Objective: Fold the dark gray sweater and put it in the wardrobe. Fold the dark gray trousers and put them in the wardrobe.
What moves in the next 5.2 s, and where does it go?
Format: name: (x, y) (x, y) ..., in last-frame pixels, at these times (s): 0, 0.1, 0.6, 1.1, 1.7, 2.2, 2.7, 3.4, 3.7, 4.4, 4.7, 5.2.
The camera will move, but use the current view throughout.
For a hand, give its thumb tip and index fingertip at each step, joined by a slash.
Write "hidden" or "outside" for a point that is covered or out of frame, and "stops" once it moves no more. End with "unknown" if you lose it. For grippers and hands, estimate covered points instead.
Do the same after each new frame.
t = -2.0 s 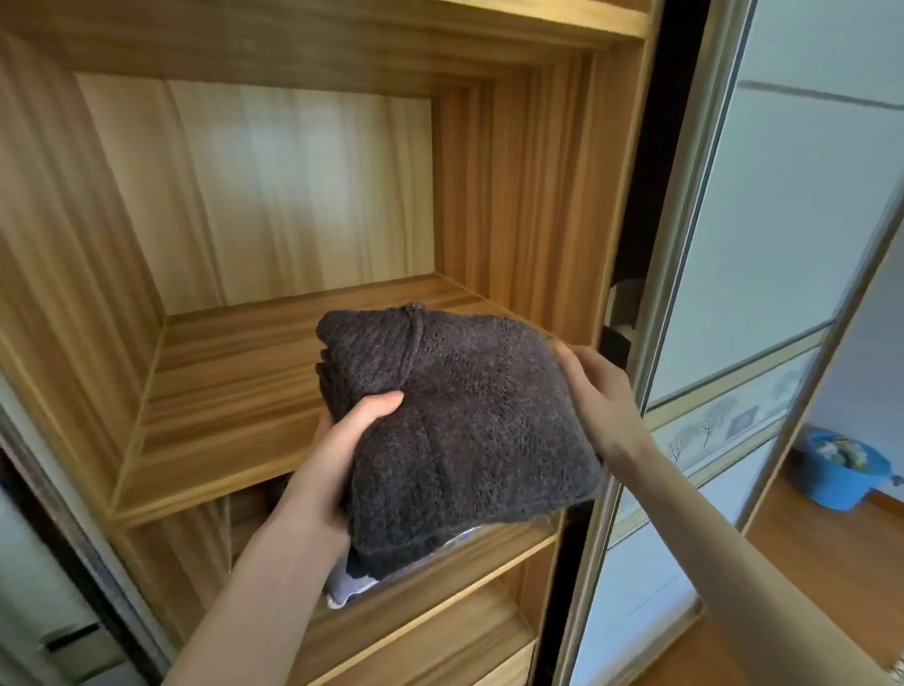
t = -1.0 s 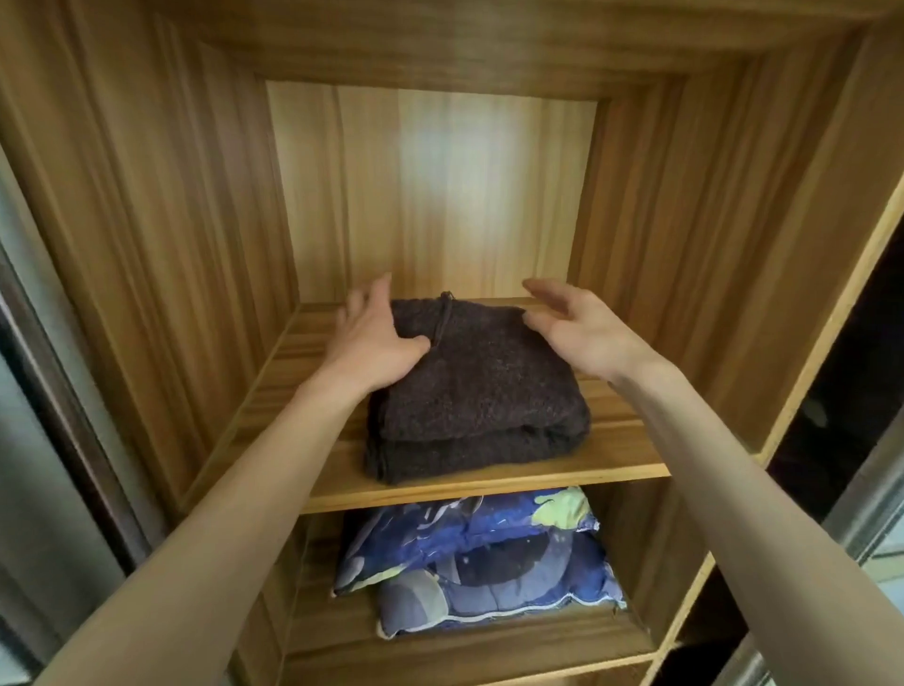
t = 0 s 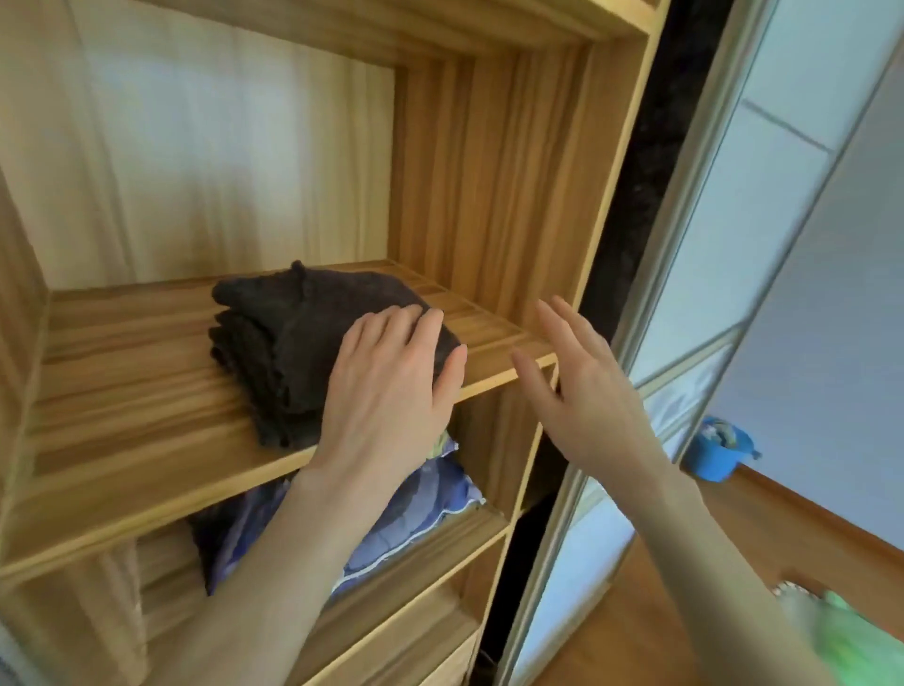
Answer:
left hand: (455, 348)/(431, 323) (521, 377)/(499, 347) (806, 546)/(772, 485) outside outside unknown
right hand: (516, 350)/(537, 300) (586, 397)/(619, 339) outside outside unknown

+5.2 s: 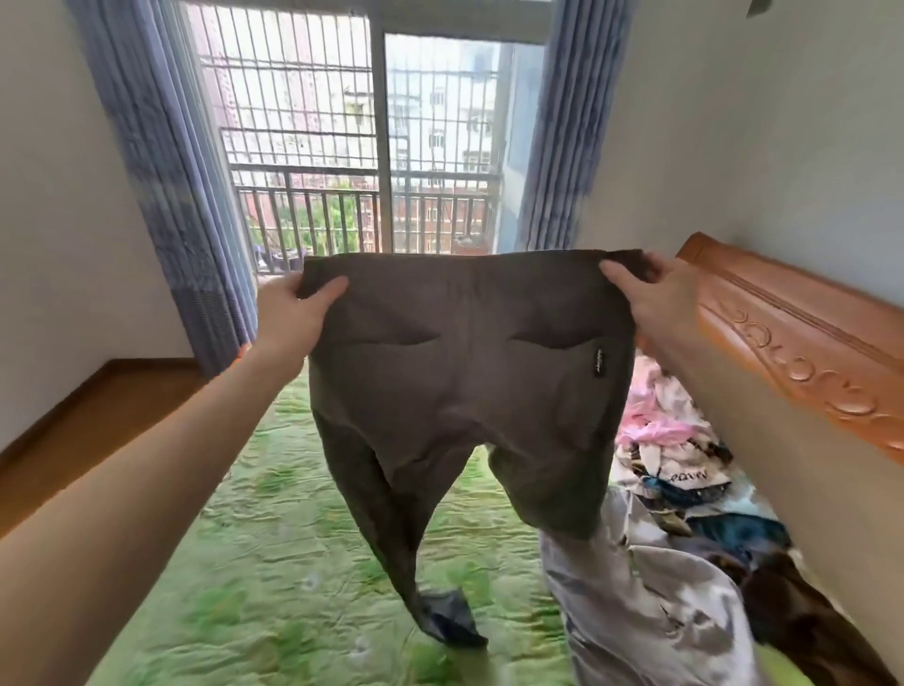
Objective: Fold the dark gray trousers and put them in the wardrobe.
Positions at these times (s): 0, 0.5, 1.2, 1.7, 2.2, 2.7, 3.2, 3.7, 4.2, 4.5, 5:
dark gray trousers: (473, 403) (468, 347) (432, 388) (449, 406) (470, 421) (478, 422) (473, 469) (428, 305) (437, 353) (449, 482) (447, 582)
left hand: (344, 278)/(336, 277) (350, 169)/(351, 185) (450, 199)/(454, 231) (416, 242)/(422, 224) (404, 262)/(402, 236) (400, 243)/(404, 227) (387, 344)/(393, 351) (379, 149)/(376, 145) (385, 309)/(383, 316) (381, 535)/(389, 527) outside
right hand: (603, 264)/(609, 260) (578, 145)/(595, 149) (456, 197)/(453, 200) (513, 243)/(554, 203) (501, 239)/(507, 240) (517, 219)/(519, 226) (516, 359)/(490, 355) (473, 156)/(477, 148) (472, 309)/(475, 303) (469, 525)/(453, 518) outside

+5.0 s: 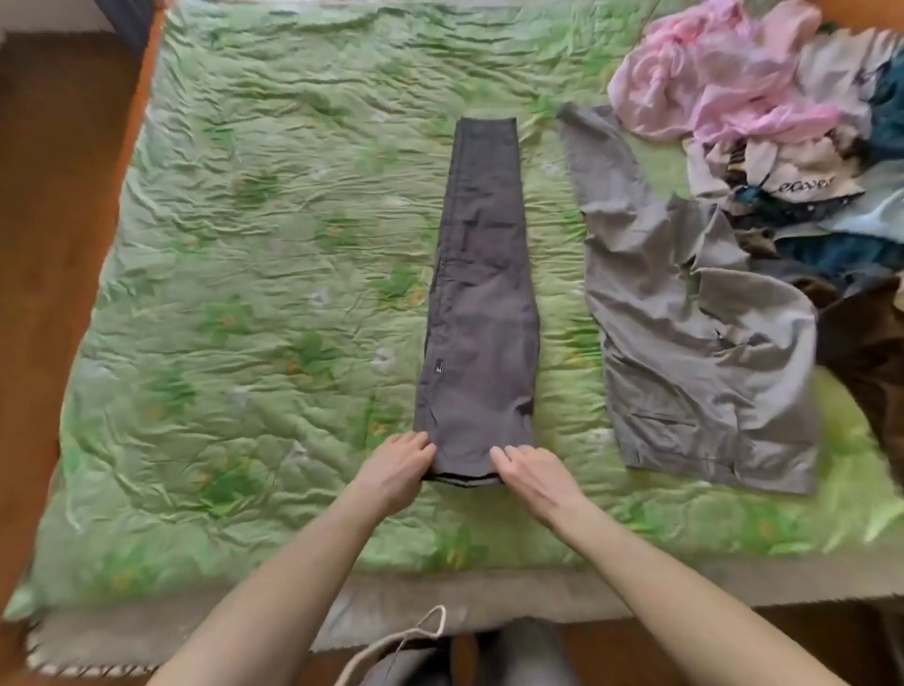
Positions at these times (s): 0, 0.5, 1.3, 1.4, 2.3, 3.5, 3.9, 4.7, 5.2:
dark gray trousers: (480, 311) (476, 359) (476, 359) (476, 359) (485, 374) (489, 377) (492, 382) (486, 371) (489, 370)
left hand: (411, 480)/(422, 467) (453, 453)/(455, 418) (416, 475)/(456, 444) (426, 480)/(456, 446) (443, 440)/(437, 449) (453, 475)/(477, 450) (459, 442)/(459, 443) (466, 425)/(460, 397) (462, 449)/(469, 413)
right hand: (516, 479)/(507, 473) (483, 454)/(480, 422) (516, 475)/(487, 463) (510, 472)/(486, 462) (521, 451)/(531, 456) (531, 475)/(530, 453) (540, 439)/(547, 446) (523, 418)/(522, 404) (524, 459)/(517, 406)

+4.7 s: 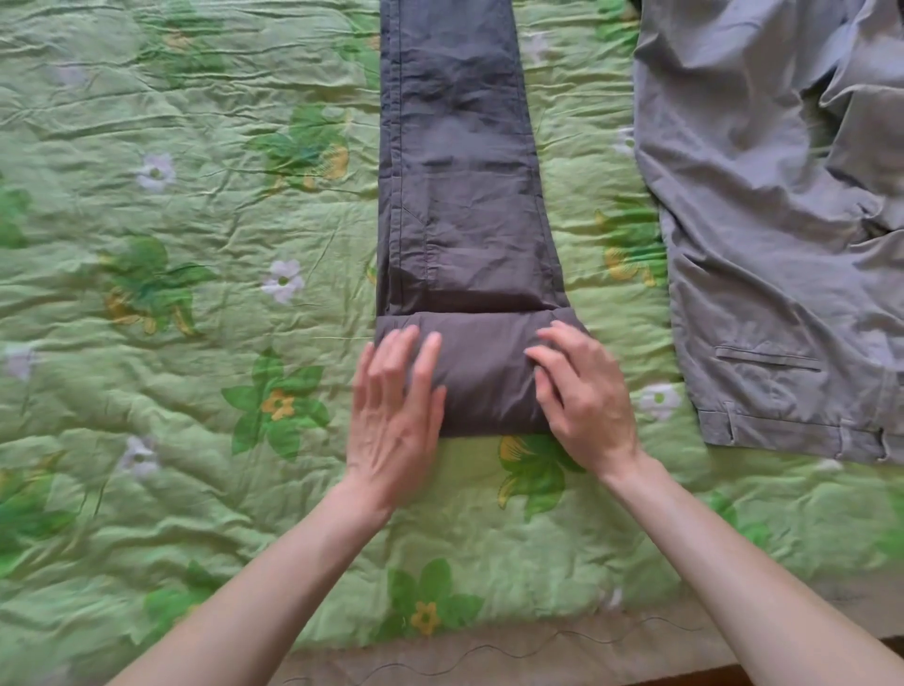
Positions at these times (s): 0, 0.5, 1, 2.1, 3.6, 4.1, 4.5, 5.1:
dark gray trousers: (470, 276) (471, 279) (479, 286) (470, 299) (479, 334) (465, 339) (467, 330) (466, 323)
left hand: (437, 383)/(422, 333) (433, 421)/(443, 359) (438, 437)/(440, 374) (403, 328)/(370, 331) (447, 411)/(428, 408) (396, 352)/(377, 332) (445, 382)/(441, 332) (466, 402)/(441, 317)
right hand: (540, 365)/(538, 339) (539, 432)/(527, 343) (573, 441)/(558, 387) (545, 315)/(575, 301) (575, 414)/(591, 374) (552, 343)/(576, 313) (504, 376)/(513, 324) (497, 369)/(510, 317)

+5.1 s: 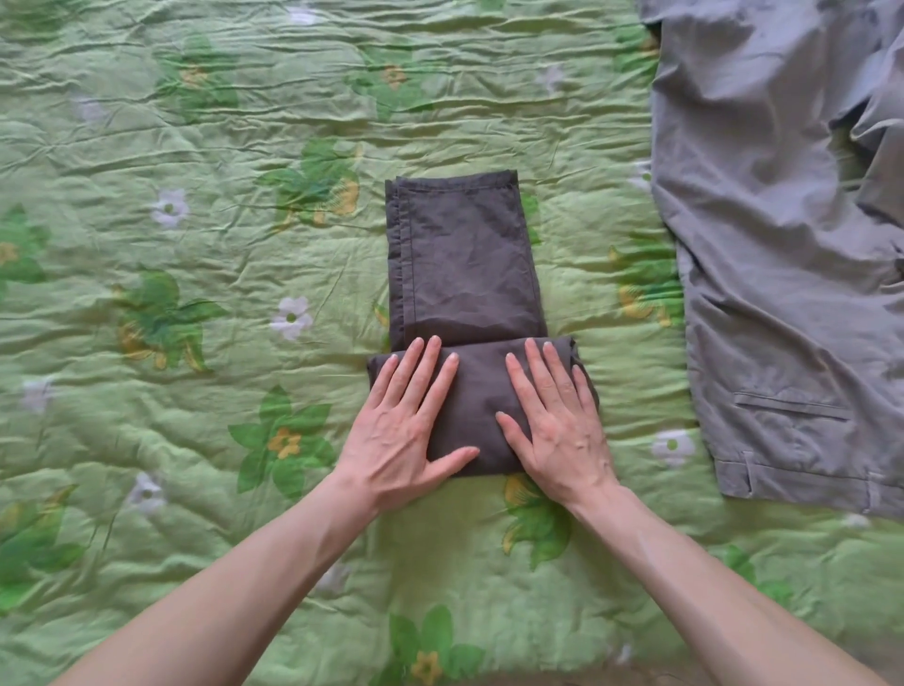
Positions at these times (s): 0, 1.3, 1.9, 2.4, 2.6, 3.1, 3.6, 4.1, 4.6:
dark gray trousers: (475, 361) (479, 405) (469, 363) (469, 359) (469, 359) (482, 378) (468, 319) (464, 327) (499, 275)
left hand: (473, 445)/(449, 356) (390, 432)/(392, 424) (397, 345)/(389, 334) (417, 425)/(418, 351) (399, 435)/(415, 354) (392, 412)/(364, 358) (436, 339)/(383, 318) (434, 335)/(383, 318) (428, 289)/(341, 233)
right hand: (505, 410)/(519, 356) (547, 459)/(582, 420) (548, 351)/(589, 326) (530, 364)/(537, 331) (504, 429)/(532, 340) (548, 403)/(576, 354) (519, 307)/(560, 302) (505, 315)/(540, 299) (583, 324)/(615, 273)

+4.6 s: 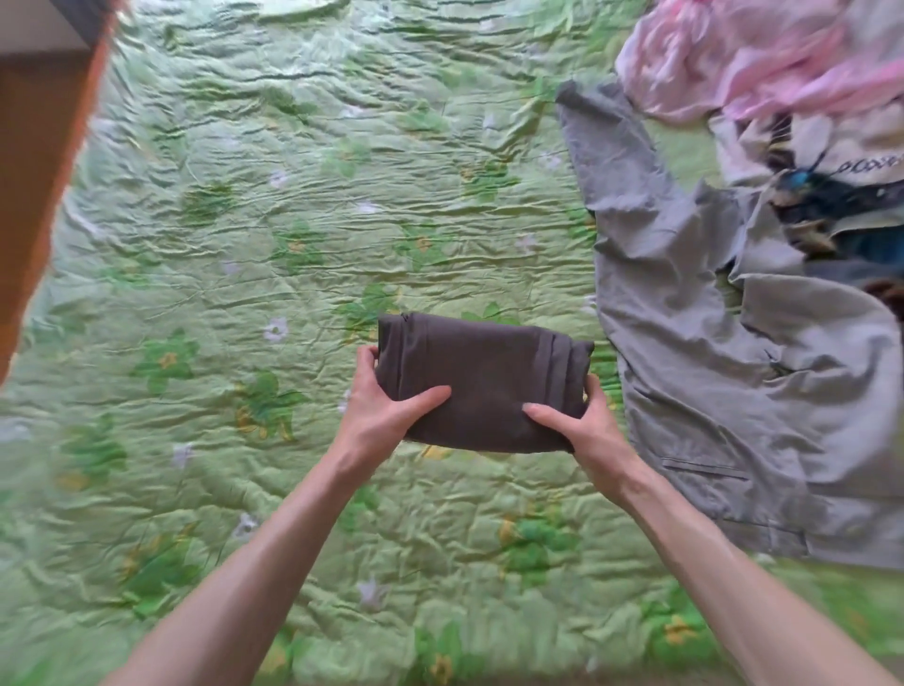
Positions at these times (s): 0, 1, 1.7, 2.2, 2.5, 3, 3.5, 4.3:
dark gray trousers: (483, 385) outside hidden hidden hidden hidden hidden hidden

